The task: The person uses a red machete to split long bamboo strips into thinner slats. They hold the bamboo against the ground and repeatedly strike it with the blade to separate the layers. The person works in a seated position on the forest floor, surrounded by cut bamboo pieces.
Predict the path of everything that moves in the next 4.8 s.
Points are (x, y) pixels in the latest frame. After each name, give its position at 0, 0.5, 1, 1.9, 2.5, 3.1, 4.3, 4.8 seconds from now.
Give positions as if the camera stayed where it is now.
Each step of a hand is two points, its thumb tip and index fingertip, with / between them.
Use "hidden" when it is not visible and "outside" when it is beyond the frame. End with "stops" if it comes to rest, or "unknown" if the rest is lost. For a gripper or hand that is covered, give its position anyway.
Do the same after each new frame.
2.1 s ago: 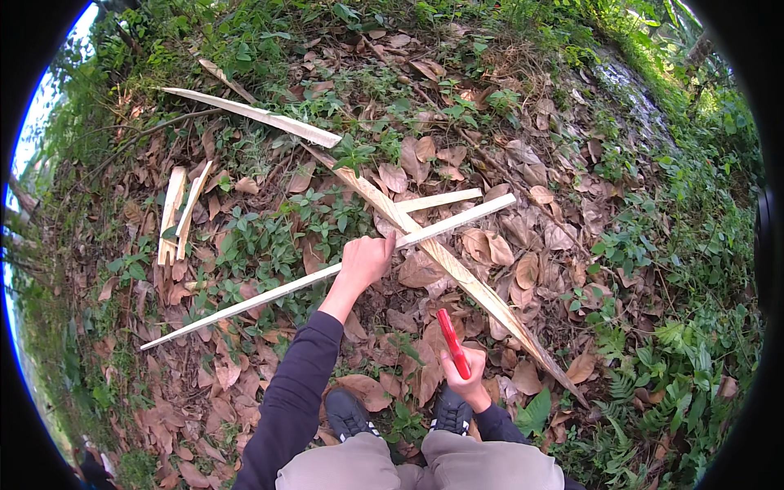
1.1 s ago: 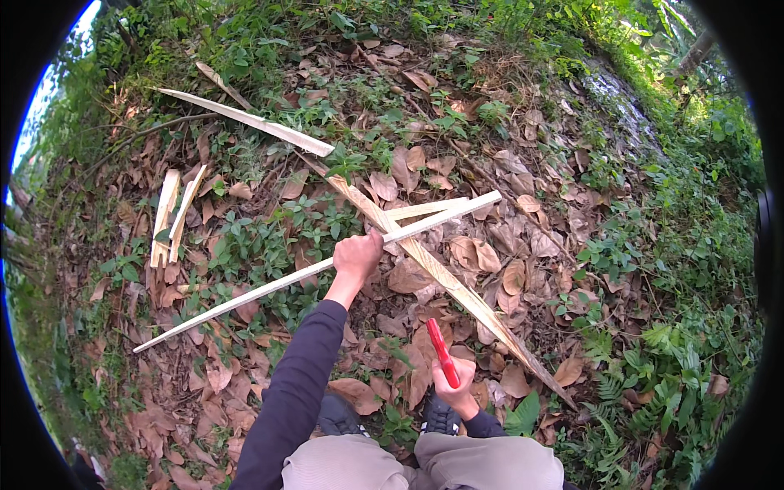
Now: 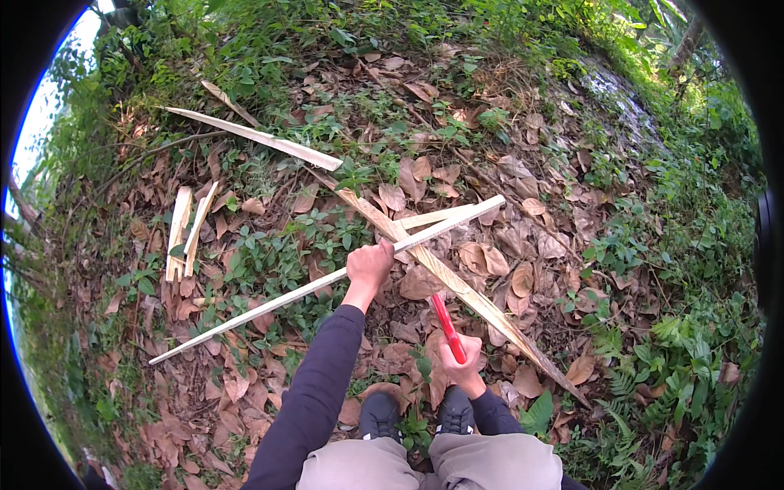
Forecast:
red-handled saw: (436, 299) (448, 314) (439, 298) (440, 297) (447, 311) (440, 308) (413, 271) (420, 281)
long thin pale wooden strip: (341, 274) (341, 275) (340, 275) (340, 274) (333, 270) (328, 272) (333, 276) (340, 254)
left hand: (385, 239)/(379, 260) (386, 241)/(378, 261) (386, 242)/(381, 262) (386, 241)/(380, 261) (376, 233)/(367, 250) (370, 231)/(362, 248) (377, 235)/(369, 253) (365, 232)/(359, 238)
right hand: (445, 343)/(448, 349) (453, 355)/(459, 365) (444, 346)/(451, 353) (446, 343)/(454, 351) (456, 355)/(463, 366) (452, 356)/(454, 362) (430, 319)/(431, 322) (431, 331)/(433, 336)

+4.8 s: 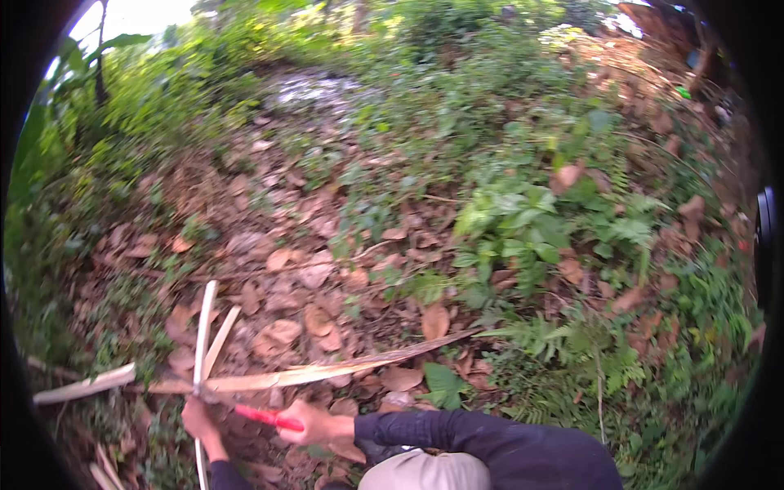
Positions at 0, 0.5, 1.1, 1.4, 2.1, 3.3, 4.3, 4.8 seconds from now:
red-handled saw: (239, 409) (225, 402) (210, 393) (251, 403) (253, 398) (240, 386) (289, 396) (306, 399)
long thin pale wooden strip: (198, 429) (208, 296) (214, 418) (212, 442) (219, 446) stops
left hand: (194, 399)/(197, 407) (205, 389)/(196, 395) (220, 398)/(217, 403) (203, 394)/(217, 408) (209, 395)/(225, 409) (211, 394)/(226, 408) stops
right hand: (283, 432)/(290, 432) (243, 409)/(249, 407) (241, 416)/(244, 415) (290, 423)/(300, 424) (292, 422)/(305, 422) (282, 407)/(292, 404) (324, 415)/(334, 413) (341, 420)/(350, 419)

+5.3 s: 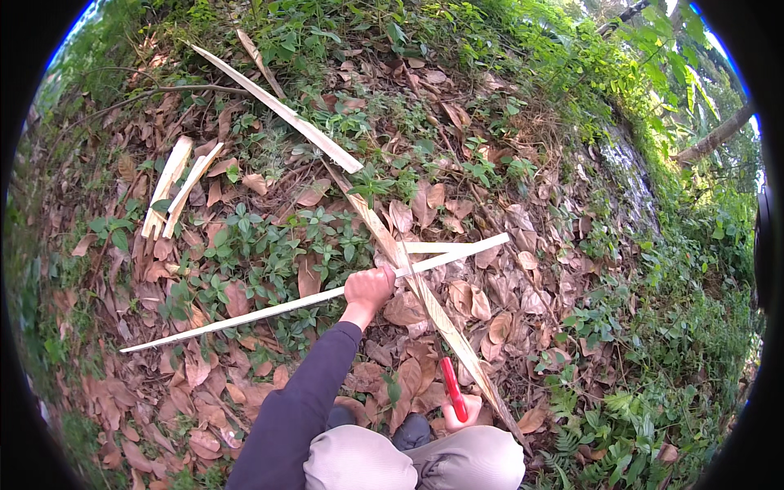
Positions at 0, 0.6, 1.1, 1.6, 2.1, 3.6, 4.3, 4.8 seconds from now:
red-handled saw: (445, 361) (424, 301) (434, 335) (438, 361) (431, 318) (435, 336) (417, 281) (430, 318)
right hand: (445, 392)/(448, 400) (432, 350)/(435, 356) (436, 380)/(440, 389) (436, 401)/(437, 405) (432, 361)/(438, 371) (432, 380)/(439, 388) (418, 333)/(425, 342) (430, 369)/(439, 376)

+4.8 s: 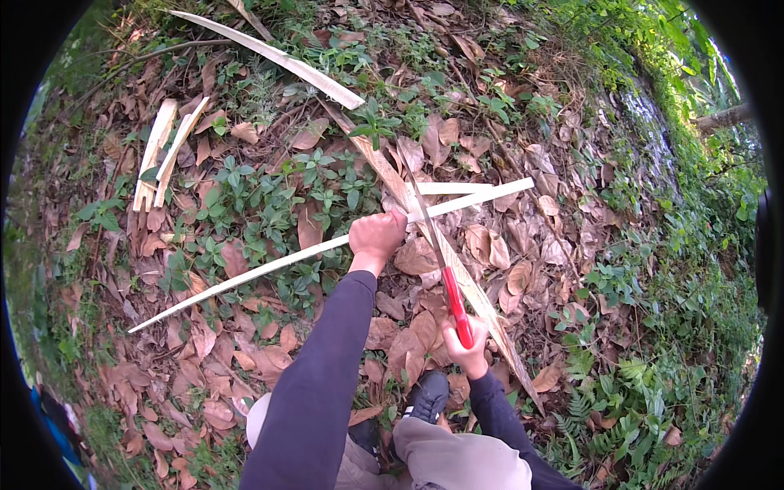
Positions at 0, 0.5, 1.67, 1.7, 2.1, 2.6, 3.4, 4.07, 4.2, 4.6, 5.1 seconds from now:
red-handled saw: (447, 271) (458, 314) (443, 266) (446, 278) (450, 302) (456, 331) (457, 334) (441, 264) (447, 297) (448, 283) (449, 330)
left hand: (394, 210)/(387, 230) (393, 202)/(384, 223) (395, 207)/(386, 228) (394, 207)/(385, 228) (389, 202)/(381, 224) (399, 218)/(390, 237) (390, 206)/(381, 225) (389, 201)/(380, 223) (386, 199)/(377, 222) (386, 195)/(377, 217) (387, 190)/(380, 213)
right hand: (446, 328)/(456, 336) (454, 365)/(463, 372) (445, 328)/(454, 338) (446, 336)/(455, 345) (448, 355)/(457, 363) (452, 372)/(457, 377) (458, 379)/(462, 382) (445, 328)/(450, 333) (451, 348)/(455, 353) (448, 338)/(455, 345) (447, 373)/(452, 377)

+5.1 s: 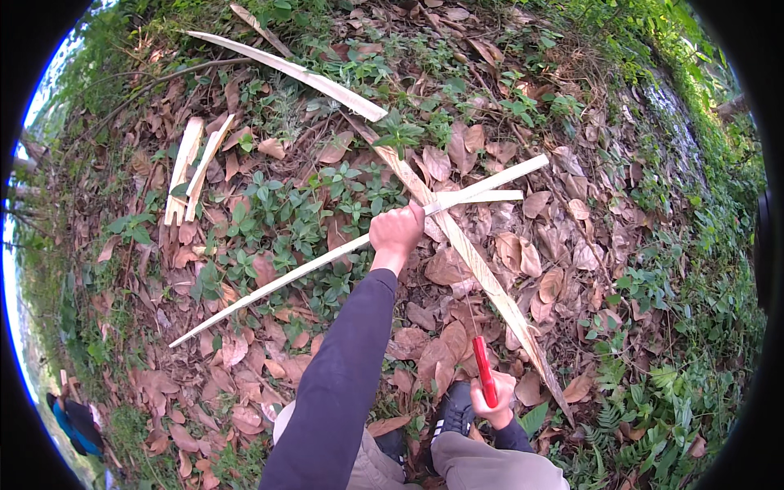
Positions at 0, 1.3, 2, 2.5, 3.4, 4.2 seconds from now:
red-handled saw: (478, 339) (494, 310) (485, 275) (498, 284) (490, 307) (495, 301)
long thin pale wooden strip: (364, 240) (370, 244) (377, 252) (376, 249) (352, 265) (341, 270)
left hand: (413, 202)/(407, 224) (415, 202)/(409, 224) (425, 213)/(418, 235) (423, 210)/(416, 232) (402, 242)/(391, 239) (422, 226)/(398, 249)
right hand: (475, 383)/(480, 387) (492, 365)/(498, 373) (491, 335)/(501, 347) (501, 345)/(513, 358) (495, 363)/(501, 369) (492, 352)/(499, 357)

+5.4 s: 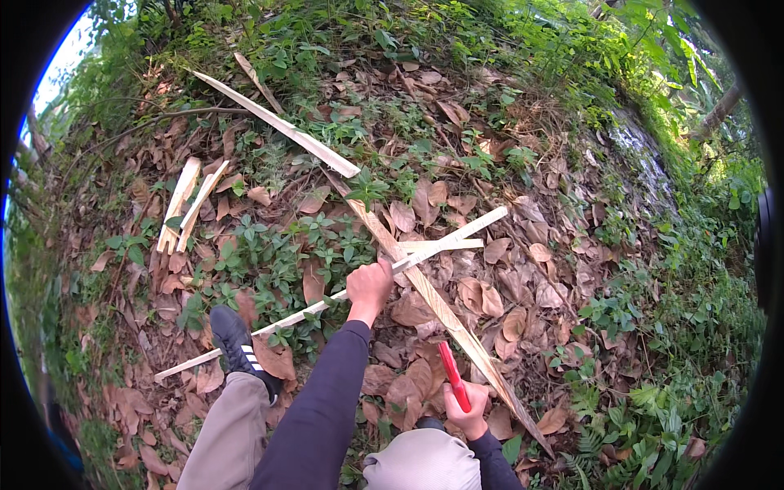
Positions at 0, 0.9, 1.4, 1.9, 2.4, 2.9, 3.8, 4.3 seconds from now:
red-handled saw: (442, 345) (452, 348) (450, 343) (448, 338) (446, 332) (445, 331) (440, 325) (441, 320)
long thin pale wooden strip: (342, 295) (333, 291) (429, 226) (398, 240) (369, 253) (335, 290) stops
left hand: (384, 258)/(378, 277) (379, 252)/(371, 270) (381, 272)/(366, 258) unknown
right hand: (448, 389)/(453, 397) (457, 390)/(464, 400) (440, 397)/(444, 399) (462, 395)/(462, 398) (444, 373)/(442, 385) (447, 375)/(451, 382) (448, 369)/(454, 376) (451, 364)/(452, 366)

